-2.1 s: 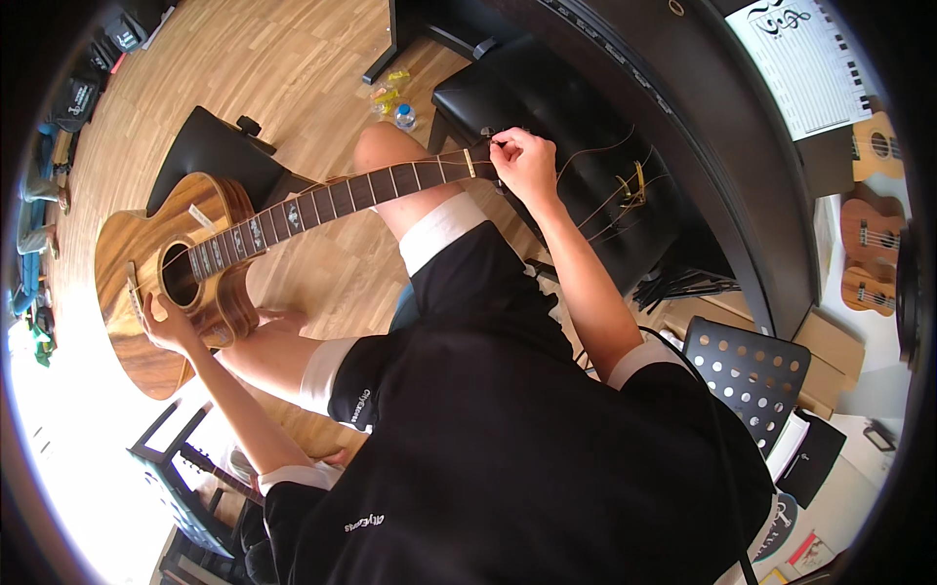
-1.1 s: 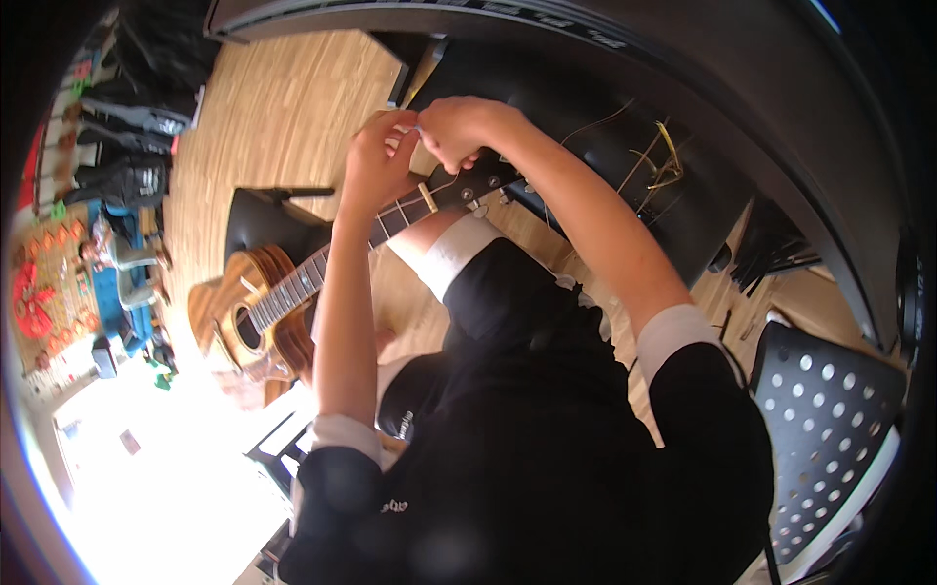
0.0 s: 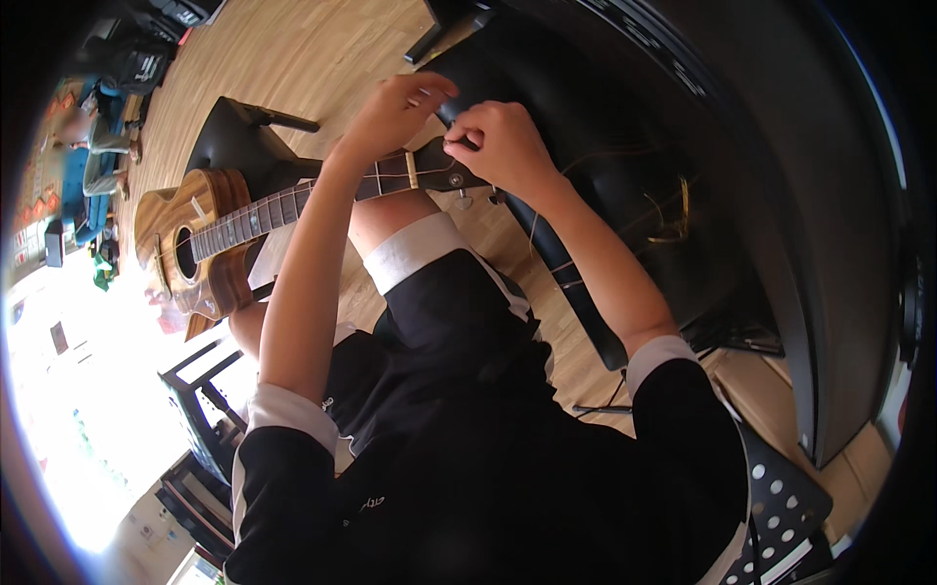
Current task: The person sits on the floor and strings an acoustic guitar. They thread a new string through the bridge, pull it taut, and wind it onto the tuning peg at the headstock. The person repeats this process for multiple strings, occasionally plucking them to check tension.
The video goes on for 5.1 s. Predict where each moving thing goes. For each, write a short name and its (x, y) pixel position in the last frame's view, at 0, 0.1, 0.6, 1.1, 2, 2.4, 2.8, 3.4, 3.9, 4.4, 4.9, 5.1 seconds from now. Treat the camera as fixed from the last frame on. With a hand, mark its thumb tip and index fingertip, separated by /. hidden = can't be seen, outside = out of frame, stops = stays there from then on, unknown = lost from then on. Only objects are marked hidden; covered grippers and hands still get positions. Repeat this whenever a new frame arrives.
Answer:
wooden acoustic guitar: (223, 234) (223, 229) (220, 229) (221, 228) (225, 224) (228, 222) (228, 221) (226, 222) (225, 225) (238, 213) (231, 220) (226, 221)
left hand: (445, 96)/(458, 93) (455, 112)/(467, 108) (462, 125)/(465, 122) (459, 129)/(450, 140) (445, 149)/(464, 123) (446, 149)/(464, 127) (447, 149)/(468, 130) (443, 141)/(456, 128) (457, 137)/(466, 135) (452, 138)/(458, 137) (443, 134)/(459, 130) (448, 138)/(452, 143)

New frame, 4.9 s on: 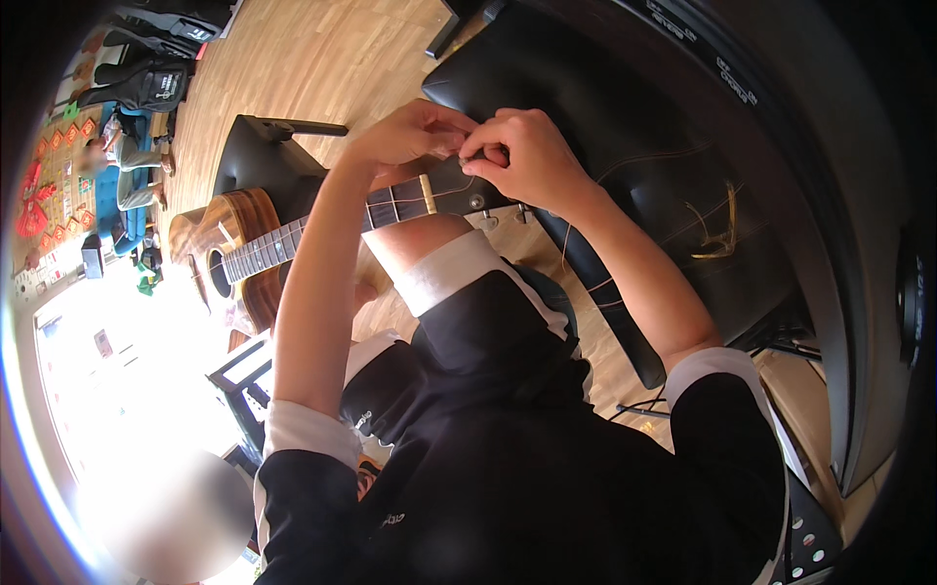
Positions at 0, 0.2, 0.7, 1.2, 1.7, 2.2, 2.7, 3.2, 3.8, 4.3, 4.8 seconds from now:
bronze guitar string: (406, 200) (409, 197) (412, 202) (406, 198) (407, 201) (407, 202) (410, 201) (410, 202) (408, 204) (404, 198) (407, 180)
left hand: (461, 146)/(478, 139) (467, 148)/(473, 152) (469, 143)/(480, 142) (464, 144)/(475, 143) (469, 146)/(474, 149) (471, 143)/(471, 148) (472, 148)/(478, 147) (473, 148)/(473, 149) (468, 142)/(452, 147) (406, 201)/(402, 192) (409, 180)/(407, 171)

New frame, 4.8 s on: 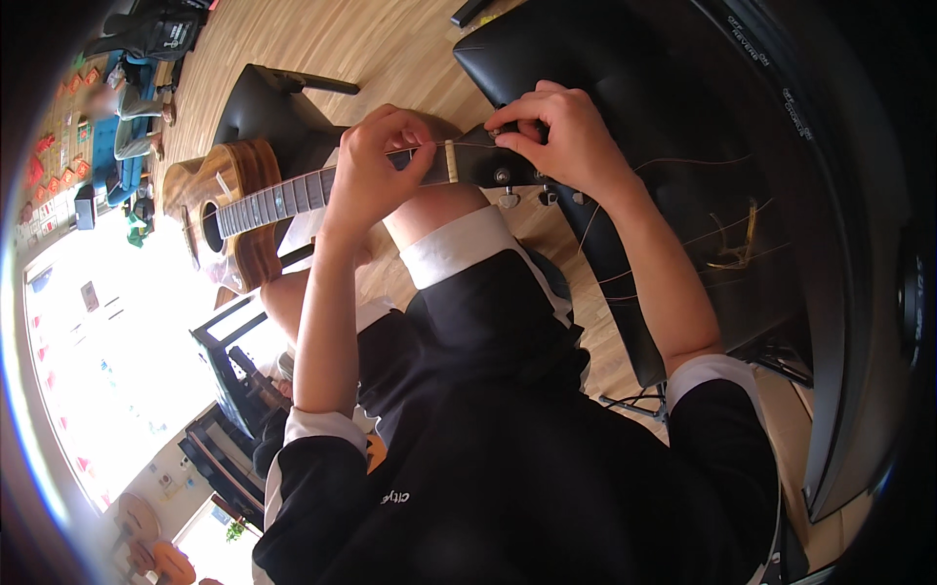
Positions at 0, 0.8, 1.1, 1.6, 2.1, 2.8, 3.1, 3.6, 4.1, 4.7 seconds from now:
left hand: (428, 145)/(428, 135) (493, 119)/(503, 114) (487, 124)/(498, 119) (494, 115)/(494, 124) (515, 107)/(496, 122) (502, 113)/(499, 121) (482, 123)/(484, 125) (482, 136)/(487, 120) stops

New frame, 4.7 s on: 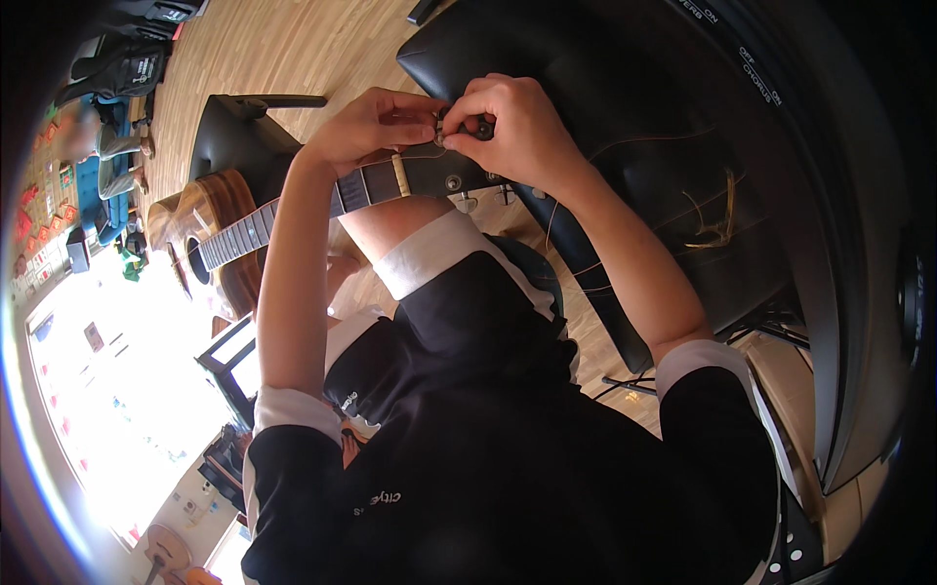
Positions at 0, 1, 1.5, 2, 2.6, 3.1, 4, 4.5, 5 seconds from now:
left hand: (432, 140)/(444, 116) (437, 135)/(457, 112) (446, 121)/(453, 118) (453, 110)/(458, 114) (445, 118)/(448, 120) (451, 111)/(460, 107) (444, 121)/(441, 115) (444, 119)/(452, 118) (446, 108)/(447, 116)
right hand: (454, 140)/(451, 126) (456, 150)/(466, 141) (450, 143)/(452, 134) (453, 140)/(447, 129) stops

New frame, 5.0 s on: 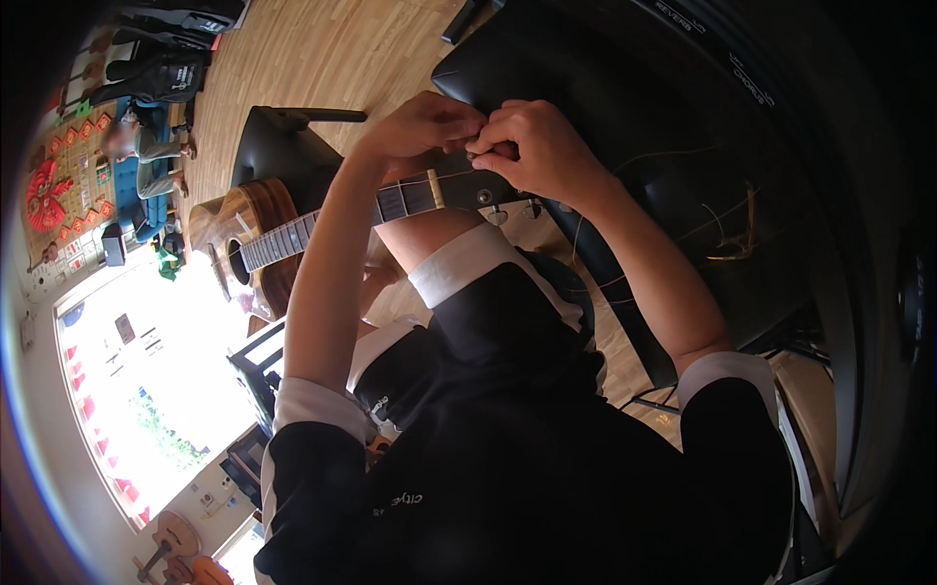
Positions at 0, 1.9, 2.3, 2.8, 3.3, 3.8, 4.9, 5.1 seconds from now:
wooden acoustic guitar: (265, 249) (264, 246) (266, 241) (268, 239) (267, 238) (266, 240) (285, 217) (292, 207)
bronze guitar string: (413, 181) (423, 185) (434, 192) (460, 179) (461, 180) (461, 181) (472, 189) (473, 193)
left hand: (479, 126)/(480, 134) (472, 157)/(475, 136) (478, 157)/(482, 138) (482, 157)/(485, 136) (482, 158)/(484, 139) (485, 159)/(498, 128) (451, 170)/(469, 143) (448, 174)/(466, 141)
right hand: (477, 161)/(476, 148) (488, 155)/(487, 146) (496, 157)/(489, 147) (501, 156)/(493, 147) (503, 159)/(499, 151) (509, 156)/(499, 147) (512, 164)/(500, 154) (514, 172)/(498, 156)

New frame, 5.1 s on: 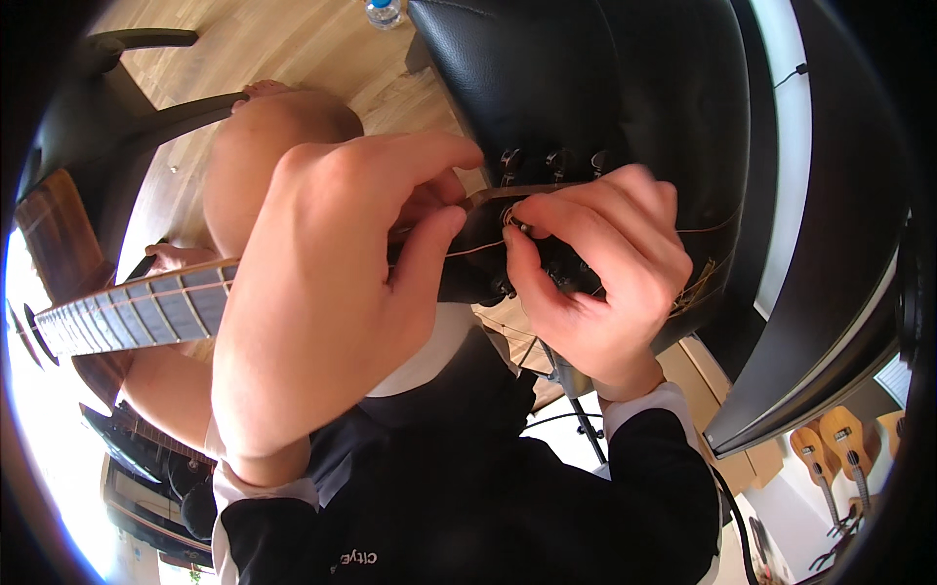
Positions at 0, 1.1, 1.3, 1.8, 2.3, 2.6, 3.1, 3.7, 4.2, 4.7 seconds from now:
wooden acoustic guitar: (88, 323) (70, 378) (71, 403) (80, 443) (79, 446) (80, 441) (79, 437) (70, 406) (76, 419) (76, 418)
bronze guitar string: (454, 254) (375, 237) (356, 230) (365, 226) (362, 213) (372, 204) (356, 213) stops
left hand: (415, 215)/(469, 161) (477, 138)/(493, 140) (484, 124)/(455, 126) (373, 238)/(376, 228) (375, 217)/(372, 211) (377, 200)/(386, 180) (480, 97)/(492, 104) (498, 117)/(459, 137) (464, 121)/(477, 131) (466, 130)/(451, 142)
right hand: (527, 229)/(530, 213) (510, 206)/(524, 198) (494, 195)/(511, 192) (488, 187)/(502, 180) (489, 185)/(500, 174) (493, 204)/(502, 185) (490, 204)/(506, 188) (490, 200)/(504, 186) (477, 208)/(495, 183) (473, 209)/(491, 183)

